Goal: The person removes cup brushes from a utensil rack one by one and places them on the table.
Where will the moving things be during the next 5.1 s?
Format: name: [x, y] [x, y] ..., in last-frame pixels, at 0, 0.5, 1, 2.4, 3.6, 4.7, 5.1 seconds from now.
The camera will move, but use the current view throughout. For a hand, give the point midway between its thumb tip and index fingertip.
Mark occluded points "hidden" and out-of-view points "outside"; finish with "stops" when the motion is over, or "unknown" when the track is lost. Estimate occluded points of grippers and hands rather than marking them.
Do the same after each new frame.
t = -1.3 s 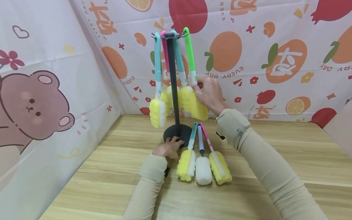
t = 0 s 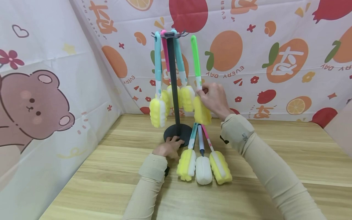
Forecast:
green-handled yellow sponge brush: [199, 87] [202, 89] [204, 90] [210, 100] [213, 110] [218, 119] [219, 122]
right hand: [189, 90] [191, 92] [194, 93] [200, 103] [204, 112] [209, 122] [210, 125]

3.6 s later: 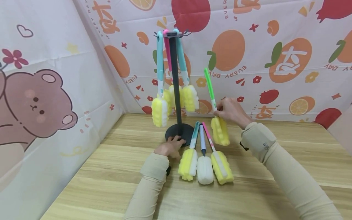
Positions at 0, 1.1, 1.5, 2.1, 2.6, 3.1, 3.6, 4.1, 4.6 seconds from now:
green-handled yellow sponge brush: [215, 110] [220, 119] [221, 121] [223, 127] [223, 132] [223, 135] [223, 138] [223, 141] [223, 145]
right hand: [206, 112] [211, 122] [212, 125] [212, 131] [213, 135] [213, 138] [213, 142] [213, 143] [212, 146]

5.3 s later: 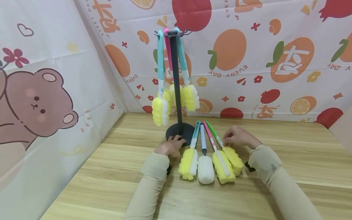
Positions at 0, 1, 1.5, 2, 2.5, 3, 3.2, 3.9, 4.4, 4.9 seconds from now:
right hand: [214, 143] [216, 135] [213, 121] [205, 112] [195, 105] [188, 100] [185, 98] [175, 96] [170, 95] [164, 92]

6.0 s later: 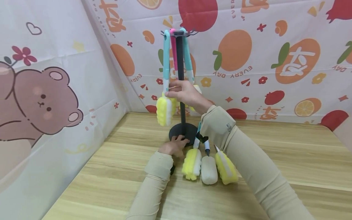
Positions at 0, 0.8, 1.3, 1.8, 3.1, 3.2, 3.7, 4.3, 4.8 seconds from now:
light-teal-handled sponge brush: [166, 86] [174, 86] [174, 87] [175, 87] [176, 83] [178, 84] [192, 88] [199, 92] [205, 95]
right hand: [157, 90] [162, 92] [162, 92] [163, 92] [164, 90] [167, 91] [180, 95] [187, 99] [194, 103]

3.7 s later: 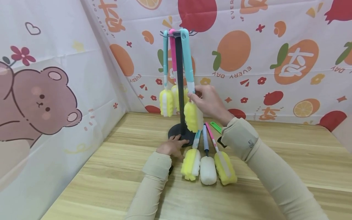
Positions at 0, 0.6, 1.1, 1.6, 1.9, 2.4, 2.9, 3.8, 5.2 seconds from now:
light-teal-handled sponge brush: [191, 88] [198, 92] [205, 95] [212, 99] [215, 102] [217, 107] [220, 112] [224, 123] [227, 140]
right hand: [179, 96] [187, 99] [193, 104] [201, 105] [203, 108] [206, 112] [208, 116] [214, 127] [215, 142]

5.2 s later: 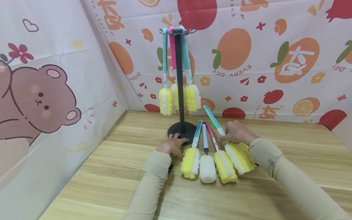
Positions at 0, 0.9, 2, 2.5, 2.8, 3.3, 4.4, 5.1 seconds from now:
light-teal-handled sponge brush: [227, 139] [227, 150] stops
left hand: [178, 149] [177, 149] [177, 149] [177, 147] [176, 143] [176, 142] [177, 141] [179, 139]
right hand: [215, 141] [214, 145] [231, 127] [237, 124] [240, 123] [243, 121] [245, 121] [246, 122]

